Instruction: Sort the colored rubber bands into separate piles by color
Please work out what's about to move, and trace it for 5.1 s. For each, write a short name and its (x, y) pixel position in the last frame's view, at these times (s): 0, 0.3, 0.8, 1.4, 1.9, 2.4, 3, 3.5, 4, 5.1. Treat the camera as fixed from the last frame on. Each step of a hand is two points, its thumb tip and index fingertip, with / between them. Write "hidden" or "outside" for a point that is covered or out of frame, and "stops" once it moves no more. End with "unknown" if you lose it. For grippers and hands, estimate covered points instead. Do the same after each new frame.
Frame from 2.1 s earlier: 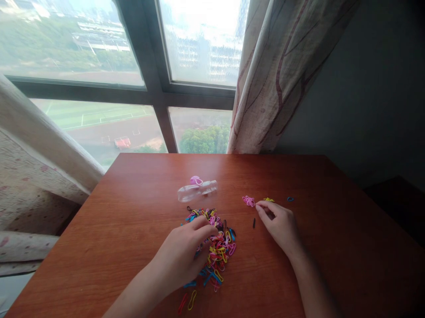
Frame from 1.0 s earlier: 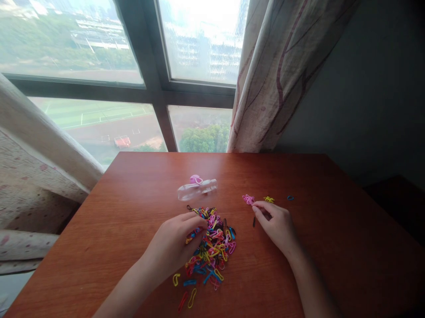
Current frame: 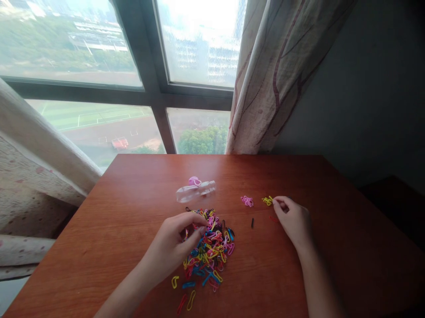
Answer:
blue rubber band: hidden hidden hidden hidden hidden (210, 234) (272, 197) (288, 201) stops
left hand: (202, 228)/(206, 230) (196, 227)/(201, 226) (200, 238)/(210, 234) (206, 234)/(210, 232) (202, 234)/(206, 237) (205, 234)/(208, 237) (207, 232)/(213, 230) (199, 230)/(205, 227) (197, 232)/(200, 232) (219, 240)/(218, 242)
right hand: (275, 200)/(273, 202) (272, 201)/(270, 201) (263, 204)/(260, 204) (260, 205)/(256, 206) (259, 206)/(255, 206) (245, 216)/(240, 216) (275, 200)/(272, 200) (291, 201)/(290, 202) (260, 204)/(257, 204) (227, 237)/(223, 239)

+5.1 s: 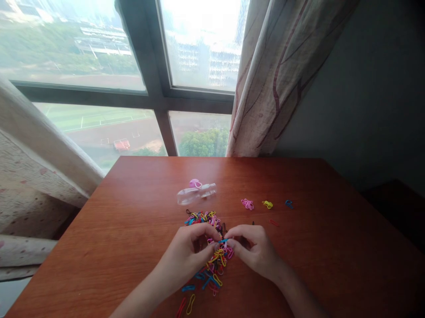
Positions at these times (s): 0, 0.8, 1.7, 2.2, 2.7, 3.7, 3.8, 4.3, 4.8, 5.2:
blue rubber band: (223, 241) (289, 204) (290, 206) (290, 206) (290, 206) (290, 206) (290, 206) hidden hidden hidden
blue rubber band: hidden hidden hidden hidden hidden (217, 239) (220, 242) (295, 199) (289, 204) hidden
left hand: (219, 243)/(219, 246) (198, 233)/(204, 232) (192, 240)/(201, 238) (192, 238)/(202, 237) (196, 235)/(200, 236) (217, 239)/(215, 244) (220, 242)/(218, 245) (208, 232)/(208, 236) (199, 230)/(203, 231) (195, 242)/(204, 241)
right hand: (227, 240)/(224, 242) (294, 206)/(293, 206) (256, 210)/(252, 210) (254, 211)/(250, 211) (254, 211)/(250, 211) (225, 242)/(220, 238) (221, 246)/(218, 245) (296, 203)/(295, 204) (293, 205)/(292, 204) (269, 204)/(268, 204)

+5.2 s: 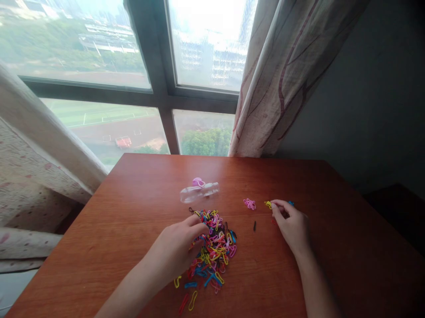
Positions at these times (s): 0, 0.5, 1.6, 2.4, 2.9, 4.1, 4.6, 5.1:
red rubber band: hidden hidden hidden (209, 231) (223, 239) (280, 222) stops
left hand: (197, 240)/(206, 239) (203, 237)/(207, 240) (205, 236)/(211, 238) (207, 231)/(207, 234) (218, 242)/(218, 243) (189, 222)/(193, 221) (200, 223)/(203, 221) (201, 226)/(201, 229)
right hand: (272, 204)/(270, 204) (263, 208)/(259, 208) (285, 204)/(284, 205) (269, 208)/(266, 206) (228, 242)/(224, 244) (283, 225)/(282, 223) stops

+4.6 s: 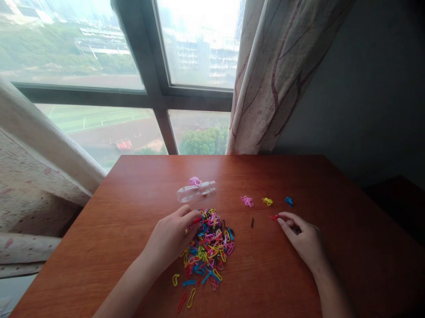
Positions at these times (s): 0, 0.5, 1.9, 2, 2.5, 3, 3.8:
red rubber band: hidden hidden (226, 239) (235, 233) (273, 214) hidden hidden
left hand: (198, 222)/(201, 220) (199, 224)/(199, 228) (219, 242)/(223, 243) (215, 239)/(221, 240) (198, 226)/(202, 226) (195, 222)/(198, 221) (196, 223)/(200, 223)
right hand: (280, 221)/(278, 218) (282, 220)/(279, 219) (228, 242)/(225, 244) (239, 234)/(236, 236) (277, 216)/(274, 216) stops

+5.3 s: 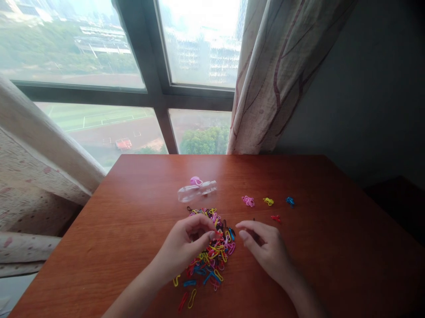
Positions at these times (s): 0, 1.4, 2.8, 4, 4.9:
red rubber band: (216, 232) (276, 216) hidden hidden hidden
left hand: (218, 234)/(215, 236) (206, 236)/(214, 230) (212, 217)/(214, 220) (222, 208)/(227, 210) (200, 243)/(204, 244)
right hand: (242, 231)/(236, 231) (282, 216)/(278, 217) (230, 250)/(224, 247) (222, 256)/(216, 262) (230, 247)/(229, 253)

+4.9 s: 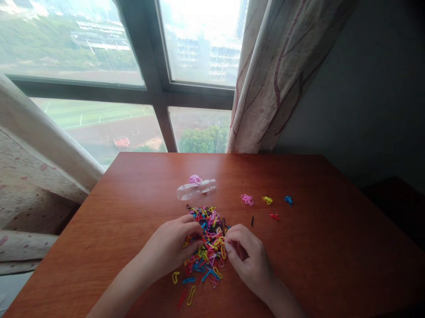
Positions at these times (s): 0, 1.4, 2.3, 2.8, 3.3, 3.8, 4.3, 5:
yellow rubber band: (224, 242) (273, 206) (272, 204) (271, 207) (268, 202) hidden hidden hidden
left hand: (199, 241)/(203, 242) (231, 207)/(234, 209) (271, 222)/(273, 224) (269, 221)/(269, 223) (263, 220)/(265, 220) (191, 229)/(195, 230) (197, 253)/(204, 250) (202, 248)/(208, 253)
right hand: (229, 244)/(228, 251) (278, 202)/(274, 200) (278, 206)/(273, 203) (276, 203)/(274, 206) (278, 201)/(275, 202) (261, 213)/(257, 214) (238, 230)/(234, 234) (234, 235)/(230, 239)

